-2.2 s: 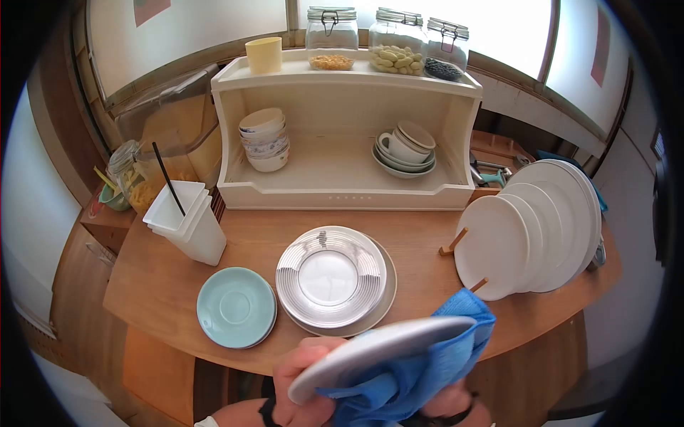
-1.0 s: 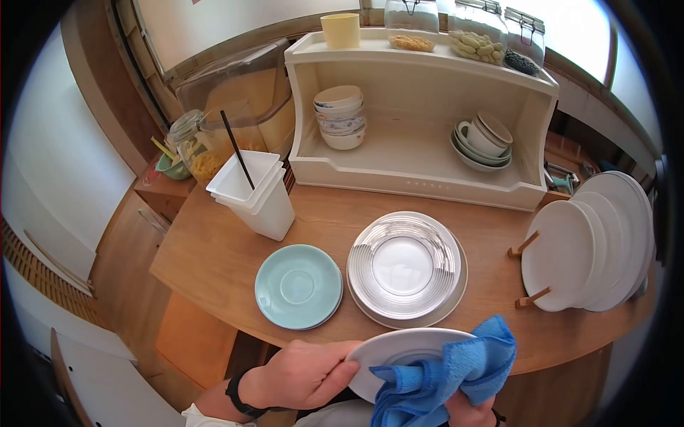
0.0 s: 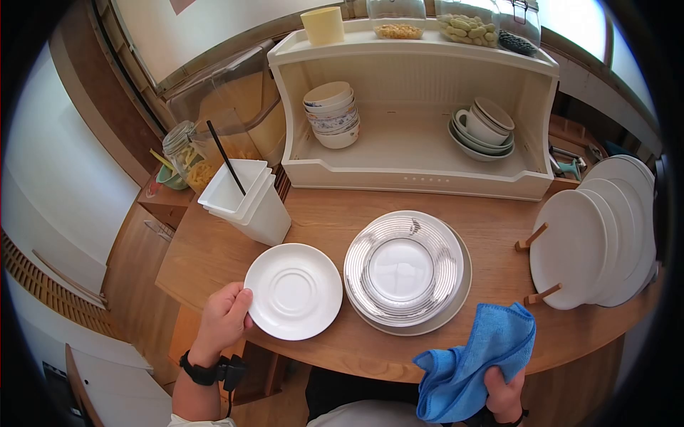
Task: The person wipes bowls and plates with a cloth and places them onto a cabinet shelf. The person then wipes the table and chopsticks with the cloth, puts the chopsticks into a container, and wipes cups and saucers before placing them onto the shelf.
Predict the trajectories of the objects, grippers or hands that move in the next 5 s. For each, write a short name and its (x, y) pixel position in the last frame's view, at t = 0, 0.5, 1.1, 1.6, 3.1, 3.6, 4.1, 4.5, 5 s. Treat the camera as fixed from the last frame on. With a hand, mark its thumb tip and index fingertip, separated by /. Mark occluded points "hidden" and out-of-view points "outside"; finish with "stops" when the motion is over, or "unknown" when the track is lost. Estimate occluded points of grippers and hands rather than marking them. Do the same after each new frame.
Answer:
blue cloth: (476, 361) (472, 362) (474, 363) (491, 366) (506, 370) (557, 369) (562, 354) (554, 354) (530, 358)
plate with striped rim: (403, 268) (403, 268) (403, 268) (406, 267) (411, 416) (455, 417) (468, 411) (472, 406) (431, 389)
left hand: (248, 289)/(258, 297) (251, 288)/(260, 296) (248, 284)/(245, 273) (378, 270)/(353, 238) outside/(424, 405) outside/(442, 418) outside (397, 426)/(438, 406) (381, 409)/(402, 362)
right hand: (492, 369)/(495, 334) (489, 374)/(492, 336) (487, 375)/(495, 332) (503, 375)/(515, 326) (508, 387)/(532, 345) (519, 366)/(530, 327) (414, 365)/(402, 351) (502, 349)/(513, 322) (462, 369)/(474, 337)

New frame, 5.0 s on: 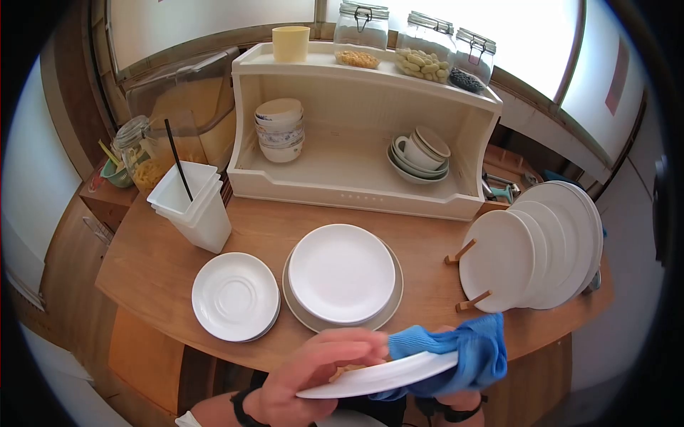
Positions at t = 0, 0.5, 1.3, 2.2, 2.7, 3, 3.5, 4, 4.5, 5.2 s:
blue cloth: (468, 352) (466, 339) (322, 361) (428, 338) (425, 338) (424, 337) (426, 331) (449, 320) (445, 321) (460, 323)
plate with striped rim: (379, 376) (326, 299) (329, 298) (221, 288) (229, 290) (230, 292) (241, 302) stops
flat white plate: (341, 272) (341, 272) (341, 272) (341, 272) (341, 272) (341, 272) (341, 272) (344, 272) (343, 273) (330, 254)
left hand: (338, 393)/(351, 346) (263, 335)/(293, 292) (261, 346)/(304, 300) (180, 262)/(194, 260) (191, 265)/(200, 264) (197, 270)/(205, 260) (194, 284)/(191, 264) (312, 252)/(297, 240) (321, 250)/(304, 245) (290, 222)/(284, 222)
right hand: (403, 365)/(410, 337) (395, 371)/(426, 316) (345, 369)/(338, 332) (432, 346)/(447, 316) (429, 348)/(444, 318) (428, 347)/(442, 316) (429, 347)/(449, 311) (453, 332)/(470, 310) (449, 334)/(467, 316) (465, 339)/(475, 314)

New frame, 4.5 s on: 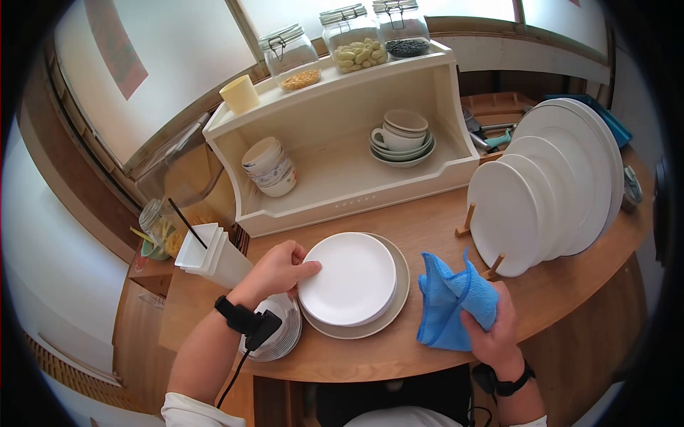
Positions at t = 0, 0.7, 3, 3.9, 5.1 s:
blue cloth: (454, 301) (467, 301) (487, 330) (459, 340) (450, 359)
flat white plate: (346, 278) (316, 266) (372, 354) (360, 361) (345, 370)
left hand: (317, 263)/(305, 263) (273, 249)/(272, 250) (314, 387)/(336, 347) (316, 396)/(324, 354) (301, 383)/(310, 360)
right hand: (462, 314)/(477, 289) (476, 317)/(484, 286) (447, 349)/(466, 304) (411, 377)/(427, 335) (430, 367)/(459, 321)

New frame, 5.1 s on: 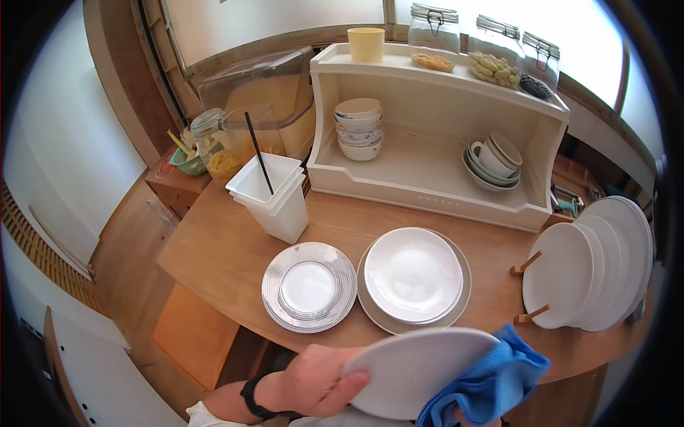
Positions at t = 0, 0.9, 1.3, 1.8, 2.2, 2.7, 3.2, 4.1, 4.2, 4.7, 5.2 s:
blue cloth: (494, 382) (489, 370) (488, 370) (486, 369) (495, 362) (504, 363) (461, 369) (574, 385) (561, 394) (531, 371) (522, 340)
flat white plate: (417, 371) (305, 281) stops
glossy white deep plate: (413, 273) (413, 273) (413, 273) (413, 273) (413, 273) (412, 263) (424, 376) (478, 400) (483, 409) (516, 404) (504, 392)
left hand: (366, 377)/(381, 353) (265, 274)/(273, 259) (262, 275)/(271, 261) (259, 273)/(259, 266) (400, 247)/(392, 228) (390, 233)/(374, 233) (418, 386)/(444, 354) (431, 411)/(464, 390) outside/(452, 409) outside/(485, 411) outside/(473, 393)
right hand: (475, 385)/(512, 350) (470, 391)/(495, 349) (471, 387)/(491, 348) (461, 392)/(478, 353) (470, 388)/(499, 341) (483, 390)/(509, 339) (449, 397)/(460, 336) outside/(533, 391) outside/(523, 387) outside/(471, 389) outside/(483, 391)

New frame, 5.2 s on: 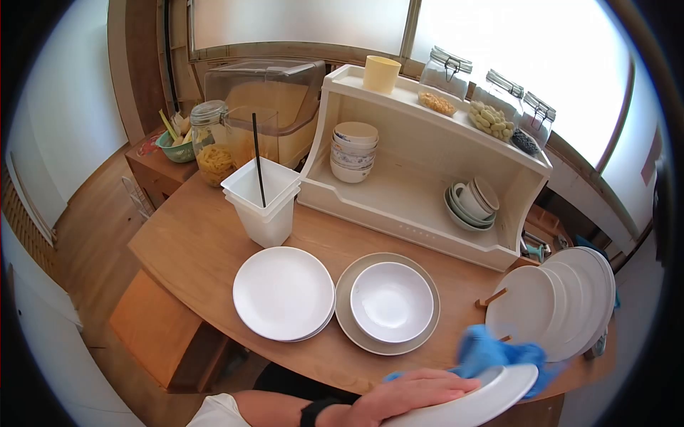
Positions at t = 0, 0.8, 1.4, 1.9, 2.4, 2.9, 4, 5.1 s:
blue cloth: (497, 354) (496, 368) (499, 362) (457, 350) (452, 386) (458, 373) (456, 372) (465, 378)
glossy white deep plate: (479, 399) (450, 408) (490, 404) (461, 393) (379, 374) (279, 285) (289, 289) (285, 287)
left hand: outside/(458, 396) (411, 419)/(450, 388) outside/(457, 408) outside/(429, 399) (323, 383)/(325, 366) (230, 275)/(240, 259) (248, 276)/(251, 265) (377, 285)/(368, 267)
right hand: outside/(466, 395) (469, 420)/(477, 404) (473, 418)/(482, 414) (483, 399)/(496, 390) (427, 360)/(452, 319) (432, 395)/(456, 365) (431, 392)/(460, 356) (438, 399)/(461, 365)

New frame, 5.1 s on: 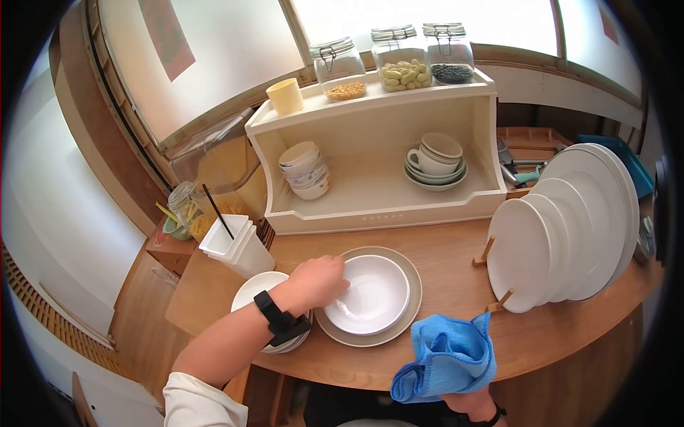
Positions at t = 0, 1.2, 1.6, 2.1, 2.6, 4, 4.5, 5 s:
blue cloth: (447, 357) (401, 381) (415, 324) (395, 336) (379, 331) hidden (443, 348) hidden
shallow white bowl: (367, 294) (357, 385) (415, 381) (423, 381) (398, 377) hidden (400, 389) (393, 395)
left hand: (345, 283)/(335, 269) (344, 403)/(369, 363) outside/(359, 389) outside/(359, 412) outside/(325, 400) unknown
right hand: (420, 385)/(437, 343) (399, 384)/(410, 358) (388, 355)/(393, 332) (311, 333)/(300, 315) (295, 324)/(282, 312) unknown

